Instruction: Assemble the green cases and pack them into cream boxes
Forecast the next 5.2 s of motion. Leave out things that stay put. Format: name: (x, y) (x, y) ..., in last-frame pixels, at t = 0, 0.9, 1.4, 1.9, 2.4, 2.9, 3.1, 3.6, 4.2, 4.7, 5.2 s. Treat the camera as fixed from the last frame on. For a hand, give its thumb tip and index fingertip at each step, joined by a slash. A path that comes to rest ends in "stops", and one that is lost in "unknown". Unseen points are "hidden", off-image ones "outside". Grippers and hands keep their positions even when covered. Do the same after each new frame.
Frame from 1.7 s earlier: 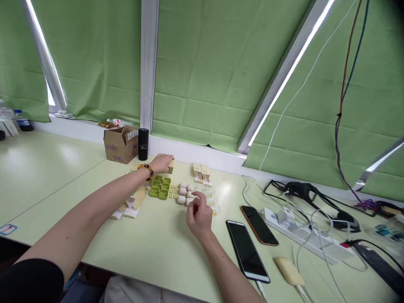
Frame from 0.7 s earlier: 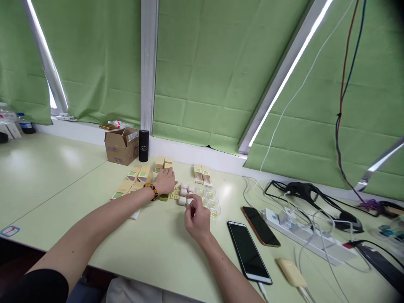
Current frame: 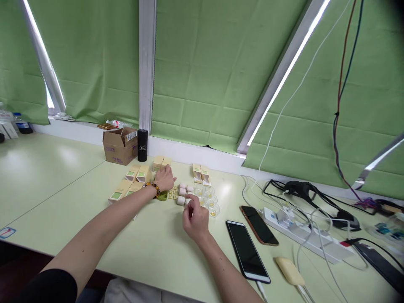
green plastic case: (162, 196) (163, 196) (164, 196) (172, 198) (174, 200) (176, 203) (177, 202) (170, 199) (164, 190) stops
left hand: (175, 178)/(172, 169) (163, 200)/(162, 205) (155, 200)/(156, 204) (161, 206)/(164, 210) (171, 203)/(169, 204) (171, 204)/(170, 207) (171, 202)/(172, 197) (169, 204)/(173, 192) (163, 186)/(165, 190) (162, 187)/(165, 189) (163, 188)/(162, 194)
right hand: (187, 207)/(185, 198) (175, 222)/(170, 222) (173, 224)/(167, 223) (179, 211)/(176, 209) (177, 209)/(180, 198) (176, 210)/(179, 196) (177, 209)/(179, 196) (179, 207)/(180, 196) (173, 210)/(172, 205) (171, 209)/(170, 204) (185, 205)/(179, 201)

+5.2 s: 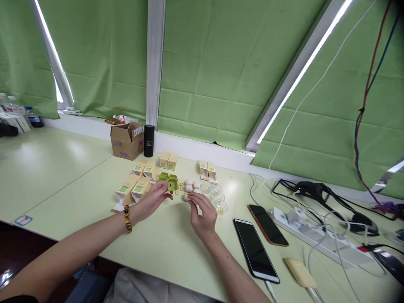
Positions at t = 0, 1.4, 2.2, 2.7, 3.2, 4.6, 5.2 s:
green plastic case: (172, 185) (180, 200) (181, 203) (180, 201) (180, 201) (181, 199) (181, 198)
left hand: (171, 184)/(170, 189) (181, 197)/(188, 197) (182, 202)/(189, 200) (183, 204)/(189, 201) (183, 204)/(189, 203) (178, 194)/(177, 197) (177, 193)/(176, 196)
right hand: (193, 201)/(187, 198) (189, 204)/(184, 201) (186, 203)/(182, 202) (186, 203)/(181, 203) (184, 203)/(181, 204) (184, 204)/(185, 194) (185, 203)/(185, 193)

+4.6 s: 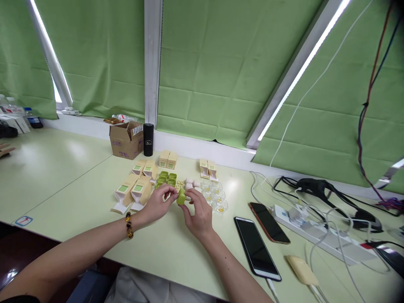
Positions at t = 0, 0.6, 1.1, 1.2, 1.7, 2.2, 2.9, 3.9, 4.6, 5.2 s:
left hand: (178, 193)/(177, 196) (177, 192)/(176, 195) (175, 189)/(174, 192) (174, 187)/(174, 189) (178, 202)/(183, 187) (178, 202)/(184, 188) (178, 202)/(183, 188) (178, 201)/(181, 189) (174, 190)/(174, 202) (179, 202)/(182, 189)

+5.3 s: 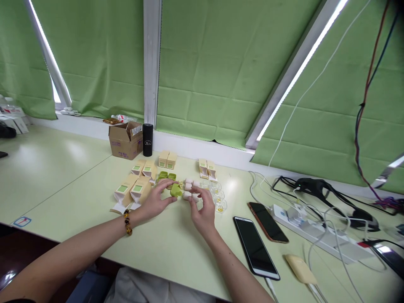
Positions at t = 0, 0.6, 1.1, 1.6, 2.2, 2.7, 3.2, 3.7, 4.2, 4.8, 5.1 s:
green plastic case: (176, 191) (172, 185) (171, 183) (173, 187) (176, 189) (176, 194) stops
white roller: (187, 195) (186, 195) (193, 188) (192, 191) (188, 193) (183, 195) (183, 196) (183, 196) (181, 196) (181, 196) (180, 199)
left hand: (178, 197)/(178, 183) (174, 190)/(174, 178) (173, 188)/(173, 176) (175, 191)/(175, 179) (176, 191)/(175, 183) (178, 196)/(177, 186) (179, 199)/(178, 188) (181, 202)/(180, 188) (179, 203)/(181, 185) (179, 202)/(180, 183) (181, 198)/(183, 187)
right hand: (191, 197)/(191, 189) (191, 197)/(187, 189) (196, 192)/(190, 187) (193, 195)/(194, 186) (186, 196)/(190, 187) (184, 196)/(184, 190) (183, 196)/(182, 191) (184, 196)/(183, 190) (182, 196)/(182, 194) (182, 198)/(183, 191) (182, 204)/(180, 192)

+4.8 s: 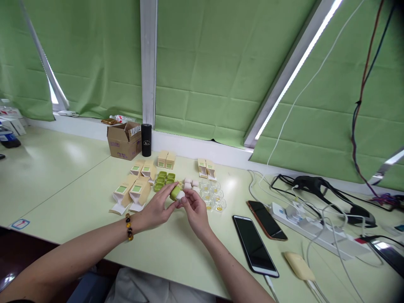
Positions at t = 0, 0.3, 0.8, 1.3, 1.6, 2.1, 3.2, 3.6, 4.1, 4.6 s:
left hand: (179, 202)/(179, 182) (180, 198)/(183, 187) (180, 199)/(184, 190) (179, 200)/(182, 190) (177, 203)/(182, 189) (183, 202)/(184, 190) (180, 199)/(186, 191) (180, 198)/(187, 192) (176, 193)/(183, 196) (176, 202)/(184, 191)
right hand: (181, 197)/(182, 191) (181, 204)/(179, 192) (182, 203)/(177, 191) (182, 204)/(176, 192) (181, 204)/(176, 192) (181, 204)/(177, 189) (180, 202)/(178, 189) (179, 203)/(179, 190) (184, 199)/(192, 187) (178, 203)/(188, 188)

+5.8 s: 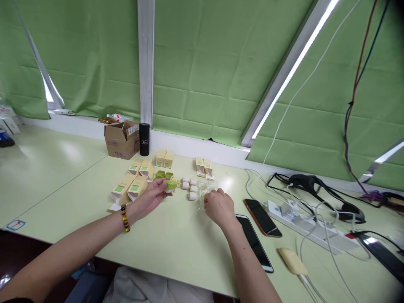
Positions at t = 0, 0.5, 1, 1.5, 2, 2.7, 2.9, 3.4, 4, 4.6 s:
green plastic case: (170, 185) (168, 175) (167, 176) (168, 177) (168, 177) (173, 180) (174, 181) (178, 185) (179, 185) (177, 183)
white roller: hidden (170, 178) (169, 178) (170, 182) (170, 180) (173, 184) (175, 185) hidden hidden hidden
clear plastic cover with yellow sticker: (202, 200) (188, 187) (191, 181) (186, 187) (186, 187) (177, 192) (178, 192) (180, 191) (181, 189) (177, 187)
left hand: (168, 183)/(171, 180) (167, 173)/(166, 175) (167, 174)/(167, 176) (167, 177)/(168, 176) (166, 176)/(168, 175) (168, 179)/(172, 176) (170, 180)/(173, 176) (175, 185)/(176, 178) (181, 192)/(174, 180) (175, 185)/(173, 177)
right hand: (212, 205)/(207, 205) (190, 182)/(192, 186) (199, 180)/(197, 181) (194, 191)/(190, 179) (181, 197)/(184, 182) (170, 196)/(180, 186) (169, 195)/(180, 187) (171, 193)/(183, 187) (176, 193)/(186, 187) (181, 190)/(185, 177)

